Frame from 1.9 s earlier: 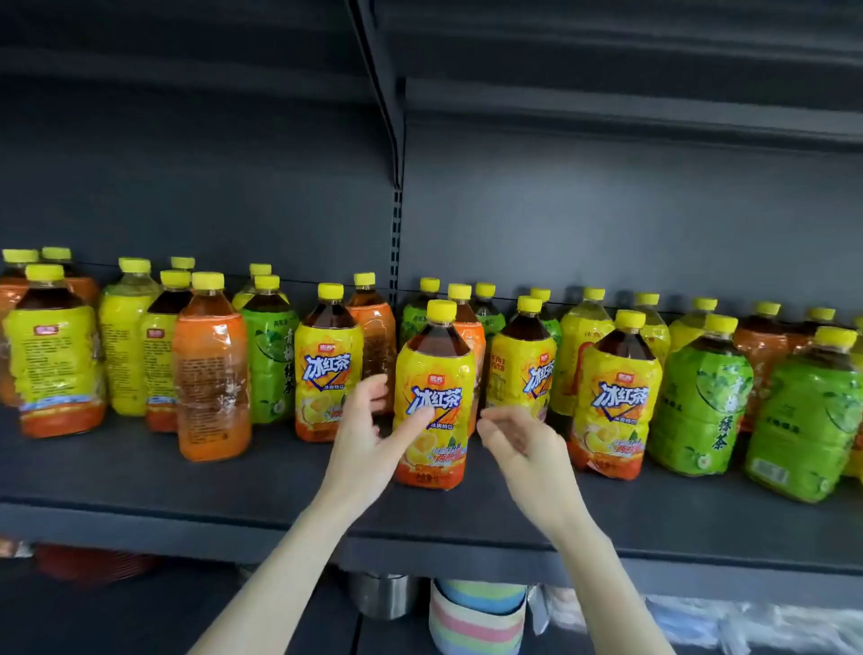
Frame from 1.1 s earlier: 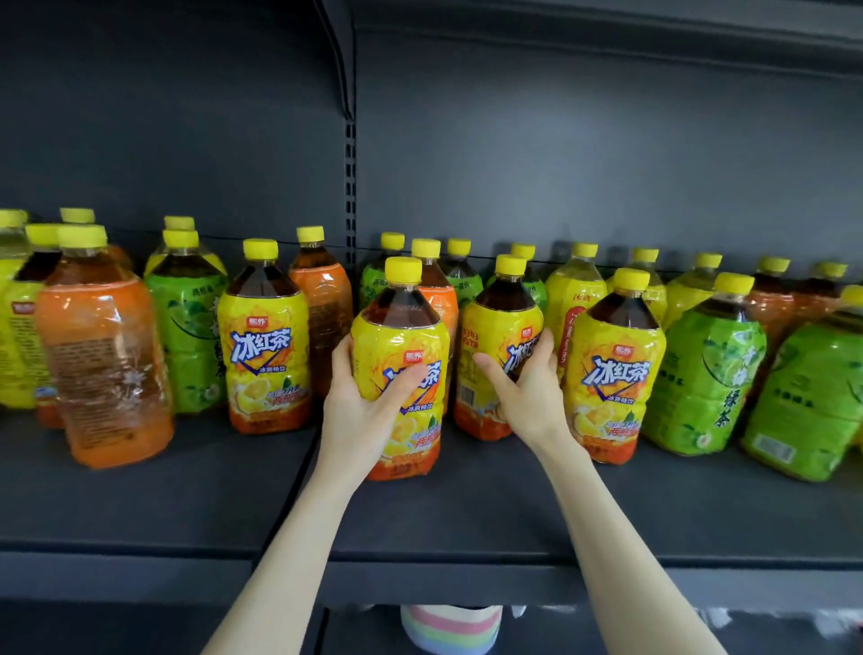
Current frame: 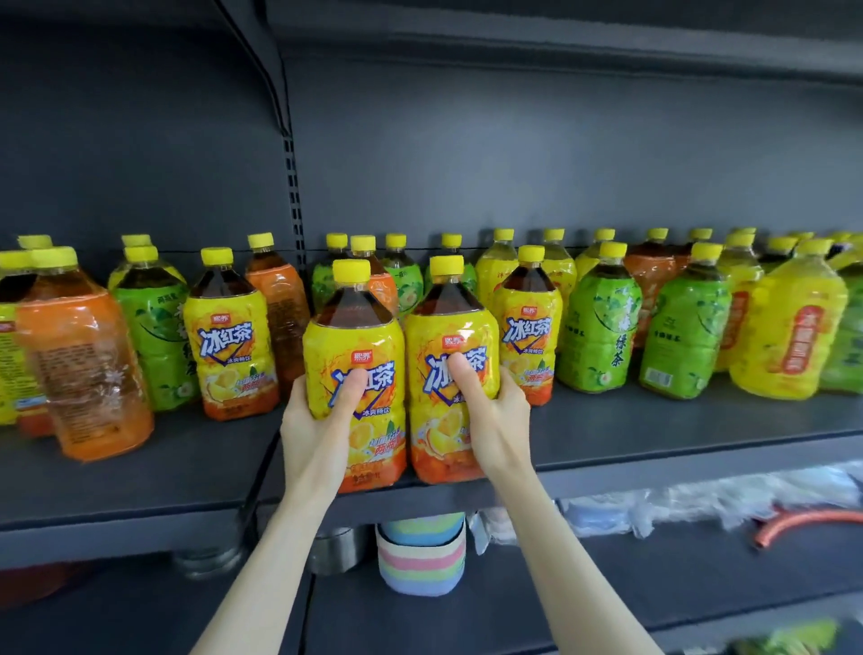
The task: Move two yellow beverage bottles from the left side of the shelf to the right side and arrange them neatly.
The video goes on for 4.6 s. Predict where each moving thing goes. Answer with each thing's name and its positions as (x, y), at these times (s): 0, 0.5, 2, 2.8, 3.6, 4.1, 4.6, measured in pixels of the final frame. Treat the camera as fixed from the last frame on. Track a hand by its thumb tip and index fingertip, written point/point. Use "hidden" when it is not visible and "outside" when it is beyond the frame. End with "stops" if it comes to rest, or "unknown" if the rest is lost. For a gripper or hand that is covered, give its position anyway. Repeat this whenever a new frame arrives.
yellow-label iced black tea bottle: (355, 382) (727, 444) outside outside outside outside outside
yellow-label iced black tea bottle: (453, 375) outside outside outside outside outside outside
left hand: (360, 372)/(347, 360) (773, 430)/(681, 395) outside outside outside outside outside
right hand: (455, 356)/(455, 359) outside/(845, 434) outside outside outside outside outside

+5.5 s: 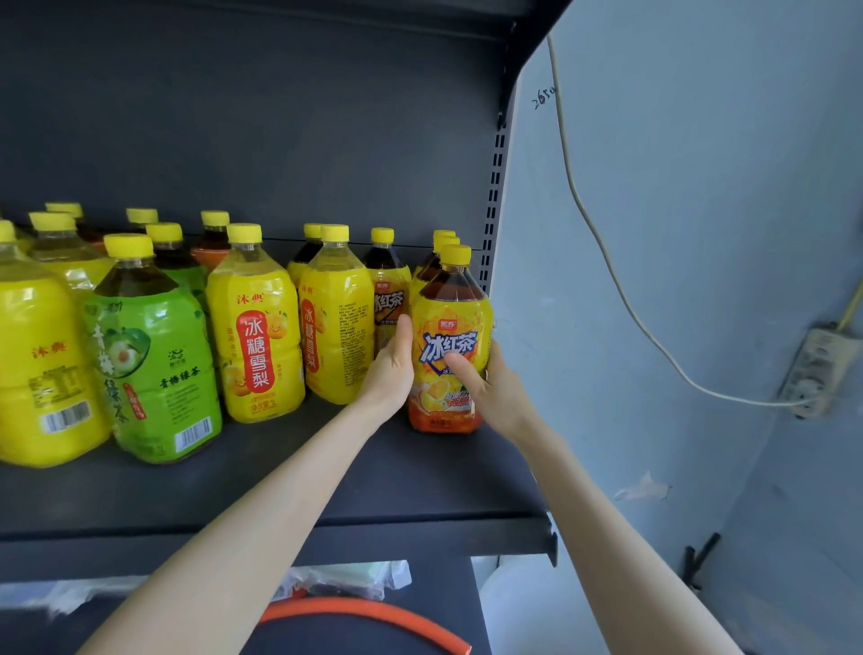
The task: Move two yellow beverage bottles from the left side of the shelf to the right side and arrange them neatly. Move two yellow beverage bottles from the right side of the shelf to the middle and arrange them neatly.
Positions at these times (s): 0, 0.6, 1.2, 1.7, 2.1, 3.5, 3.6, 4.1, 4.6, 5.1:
yellow pear drink bottle: (38, 354) (38, 354) (38, 354) (38, 354) (38, 354) outside outside outside outside outside
yellow pear drink bottle: (255, 331) (255, 331) (255, 331) (255, 331) (253, 328) (110, 406) (64, 405) outside outside outside
left hand: (408, 315)/(418, 316) (332, 343)/(343, 347) (55, 368)/(61, 359) (158, 333)/(106, 277) (169, 336)/(114, 287) outside outside outside outside outside
right hand: (445, 350)/(457, 330) (415, 343)/(416, 337) (173, 357)/(177, 361) (217, 295)/(279, 256) (211, 303)/(279, 260) outside/(112, 375) outside/(69, 372) outside outside outside

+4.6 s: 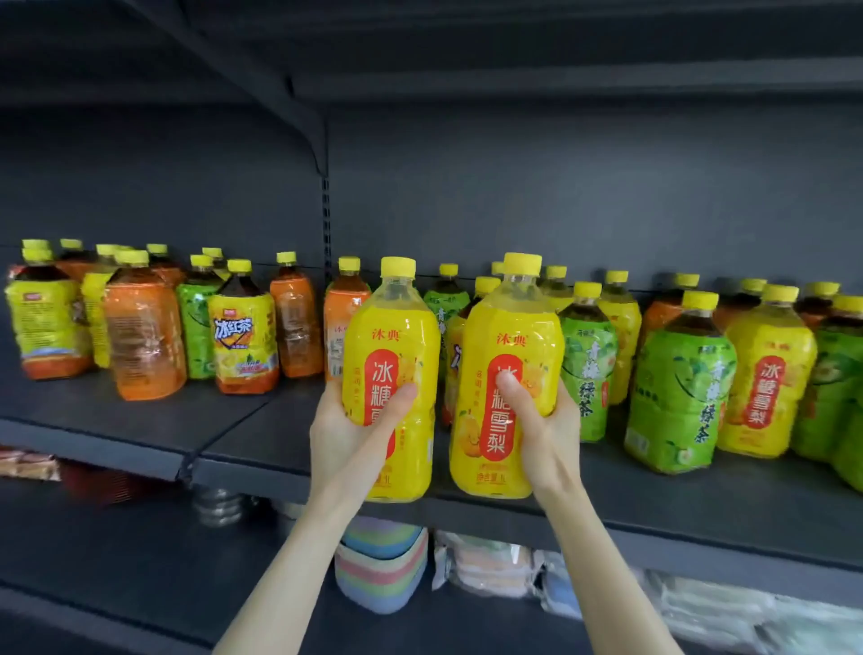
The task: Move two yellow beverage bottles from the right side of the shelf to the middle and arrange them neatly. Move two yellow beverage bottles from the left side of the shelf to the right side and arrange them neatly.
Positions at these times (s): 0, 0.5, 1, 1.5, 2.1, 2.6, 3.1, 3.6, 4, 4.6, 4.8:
yellow pear drink bottle: (391, 386) (365, 368) (338, 358) (323, 349) (331, 352) stops
yellow pear drink bottle: (507, 382) (452, 379) (412, 371) (392, 358) stops
yellow-label iced black tea bottle: (244, 332) (244, 332) (244, 332) (244, 332) (244, 332) (244, 332) (244, 332) (244, 332) (236, 337) (184, 353) (183, 352)
left hand: (411, 390)/(379, 370) (364, 361)/(353, 344) (334, 363)/(320, 337) (323, 353)/(297, 333) (317, 377)/(291, 342) (239, 358)/(243, 362) (86, 341)/(90, 341) (102, 320)/(99, 306) (118, 324)/(98, 299) (107, 297)/(106, 280) (123, 289)/(116, 262)
right hand: (502, 379)/(506, 361) (434, 370)/(460, 356) (380, 368)/(437, 351) (362, 355)/(418, 346) (368, 369)/(425, 338) (330, 347)/(346, 343) (186, 331)/(192, 333) (201, 315)/(264, 296) (178, 318)/(251, 307) (129, 332)/(178, 331) (137, 335)/(168, 328)

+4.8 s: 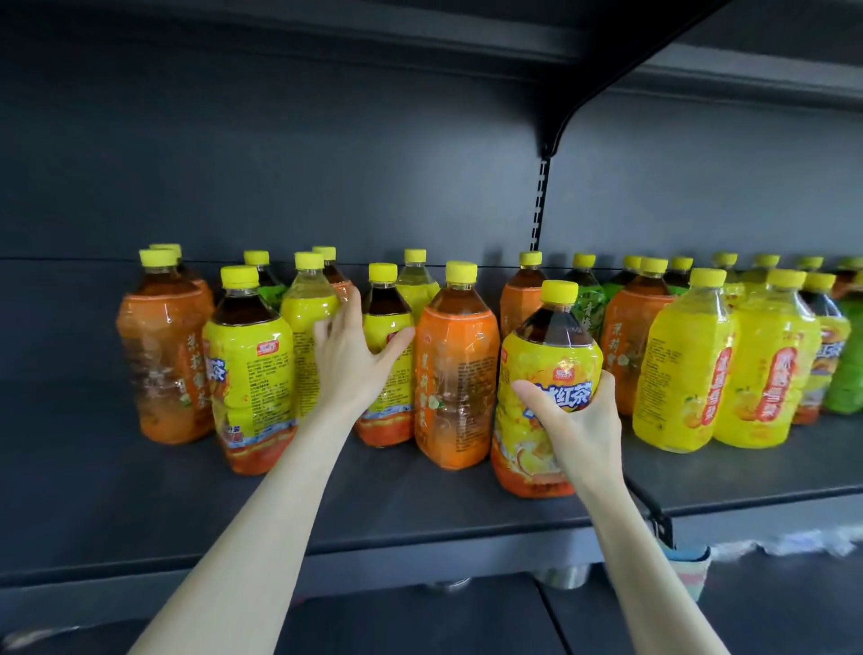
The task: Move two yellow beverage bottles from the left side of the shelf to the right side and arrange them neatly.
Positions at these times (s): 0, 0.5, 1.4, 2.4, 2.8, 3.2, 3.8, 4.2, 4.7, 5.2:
yellow-label iced black tea bottle: (384, 359) (386, 393) (586, 400) outside outside outside outside outside stops
yellow-label iced black tea bottle: (546, 396) (548, 393) (741, 423) outside outside outside outside outside outside outside
left hand: (410, 320)/(350, 279) (432, 345)/(361, 307) (649, 388)/(580, 355) outside outside outside outside outside outside outside
right hand: (512, 384)/(562, 369) (520, 380)/(564, 359) (759, 391)/(733, 378) outside outside outside outside outside outside outside

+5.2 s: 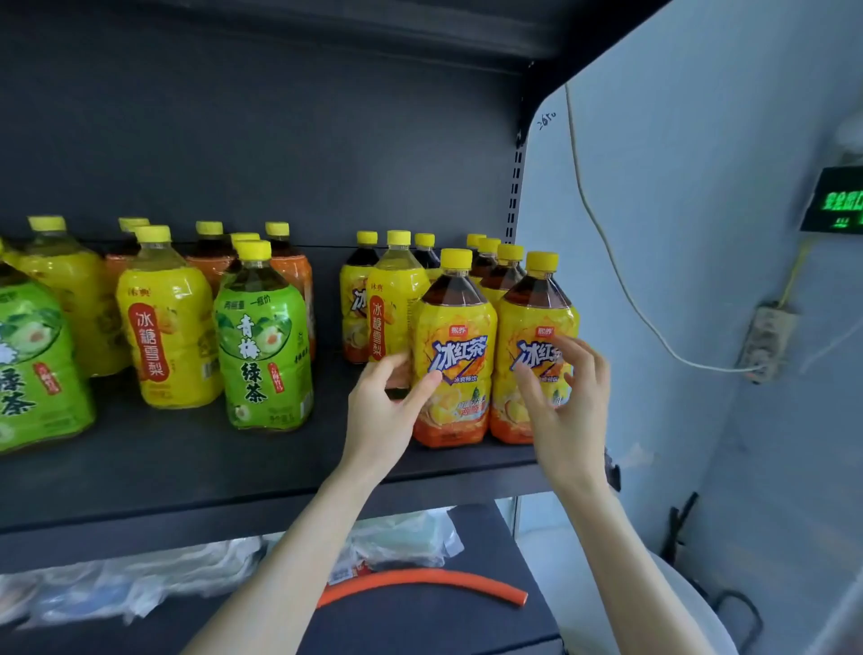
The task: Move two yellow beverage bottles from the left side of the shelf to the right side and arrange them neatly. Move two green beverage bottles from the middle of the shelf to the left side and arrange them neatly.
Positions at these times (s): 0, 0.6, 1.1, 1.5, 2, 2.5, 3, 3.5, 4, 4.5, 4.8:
yellow-label iced black tea bottle: (453, 355) (453, 355) (453, 355) (453, 355) (402, 354) (395, 351) (423, 343) (434, 313) (433, 308) stops
yellow pear drink bottle: (396, 304) (391, 311) (389, 314) (350, 346) (245, 361) stops
left hand: (434, 371)/(419, 353) (400, 278)/(364, 259) (409, 288)/(358, 262) (372, 308)/(311, 267) (282, 315)/(211, 284) (405, 352)/(361, 306) (445, 347)/(389, 308) (449, 316)/(397, 292) (442, 314)/(397, 289) (444, 315)/(398, 290) (442, 315)/(397, 296)
right hand: (518, 365)/(544, 337) (421, 313)/(464, 273) (421, 314)/(463, 277) (426, 317)/(464, 277) (381, 316)/(420, 277) (478, 337)/(500, 317) (505, 344)/(547, 308) (512, 338)/(555, 306) stops

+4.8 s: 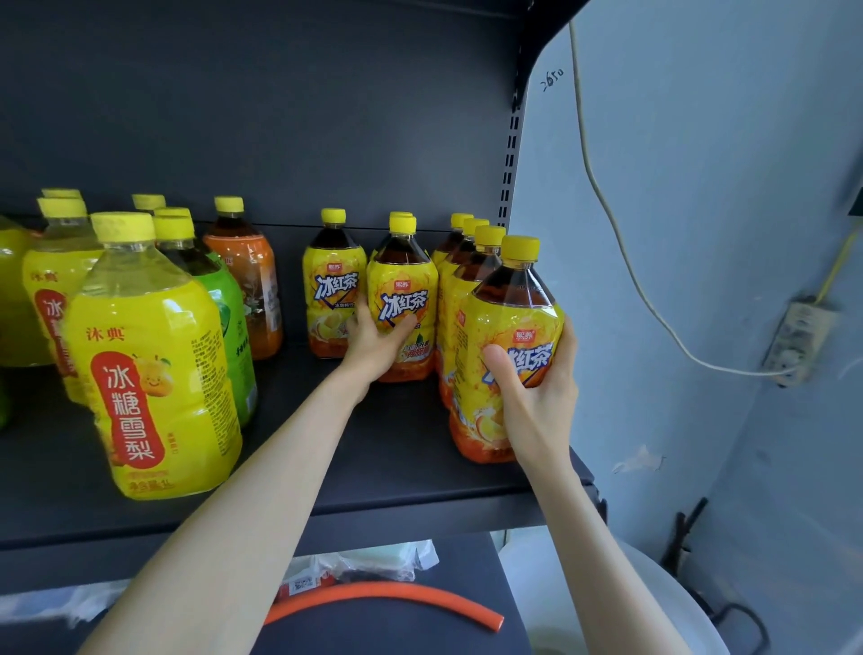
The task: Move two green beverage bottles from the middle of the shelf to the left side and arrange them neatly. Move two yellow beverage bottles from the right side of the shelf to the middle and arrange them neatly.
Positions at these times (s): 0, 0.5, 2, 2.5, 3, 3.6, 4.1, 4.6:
yellow-label iced black tea bottle: (462, 297) (462, 297) (484, 328) (491, 329) (491, 329) (491, 329) hidden hidden
yellow-label iced black tea bottle: (402, 303) (384, 286) (384, 286) (384, 286) (384, 286) hidden hidden hidden
yellow-label iced black tea bottle: (506, 357) (456, 366) (404, 328) (407, 331) (407, 331) (407, 331) hidden hidden
left hand: (415, 310)/(367, 286) (419, 339)/(422, 316) (428, 335)/(385, 310) (409, 348)/(382, 330) (237, 341)/(242, 352) outside outside outside
right hand: (486, 344)/(540, 304) (466, 354)/(497, 313) (474, 318)/(501, 296) (483, 348)/(515, 310) (378, 322)/(370, 329) outside outside outside

